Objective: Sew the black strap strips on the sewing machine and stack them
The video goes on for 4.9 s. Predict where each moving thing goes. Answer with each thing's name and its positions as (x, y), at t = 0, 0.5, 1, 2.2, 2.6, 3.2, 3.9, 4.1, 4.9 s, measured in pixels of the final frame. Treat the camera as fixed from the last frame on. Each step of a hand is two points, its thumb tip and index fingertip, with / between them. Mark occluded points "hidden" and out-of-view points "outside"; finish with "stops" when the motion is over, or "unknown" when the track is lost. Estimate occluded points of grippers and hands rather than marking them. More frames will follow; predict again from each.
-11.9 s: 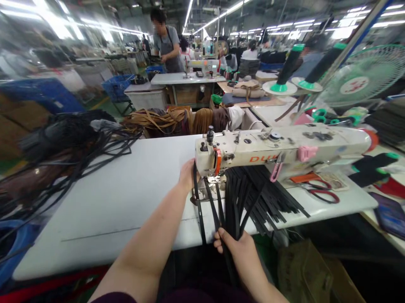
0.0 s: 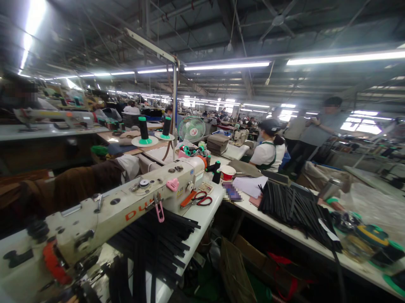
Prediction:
bunch of black strap strips: hidden hidden (148, 302) outside outside outside outside outside outside

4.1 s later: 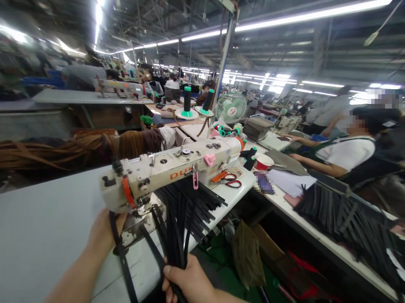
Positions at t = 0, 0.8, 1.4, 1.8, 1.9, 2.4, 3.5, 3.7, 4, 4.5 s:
bunch of black strap strips: (175, 250) (167, 246) (162, 241) (162, 240) (162, 240) (164, 240) (174, 251) (174, 251) (174, 252) (171, 253)
left hand: (124, 209)/(124, 211) (133, 200)/(131, 193) (131, 199)/(131, 194) (128, 195)/(130, 189) (130, 196)/(130, 190) (126, 201)/(131, 194) (135, 227)/(140, 219) stops
right hand: (162, 266)/(164, 264) (149, 258)/(156, 254) (143, 251)/(153, 249) (144, 249)/(153, 249) (144, 248)/(153, 249) (145, 250)/(152, 249) (159, 265)/(168, 265) (158, 266)/(168, 266) (157, 270)/(168, 263) (155, 271)/(166, 265)

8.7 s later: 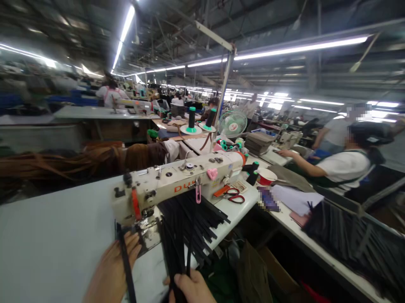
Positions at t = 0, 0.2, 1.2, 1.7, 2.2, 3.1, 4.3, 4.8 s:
bunch of black strap strips: (177, 259) (176, 264) (173, 272) (170, 272) (164, 266) (164, 260) (174, 265) (172, 268)
left hand: (136, 250)/(140, 240) (137, 246)/(141, 239) (138, 242)/(141, 232) (124, 235)/(131, 228) (133, 212)/(130, 208) unknown
right hand: (171, 268)/(165, 282) (172, 273)/(167, 283) (162, 287)/(168, 300) (154, 290)/(162, 295) (146, 278)/(154, 274) (145, 271)/(155, 269) (161, 277)/(163, 279) (159, 280)/(165, 287)

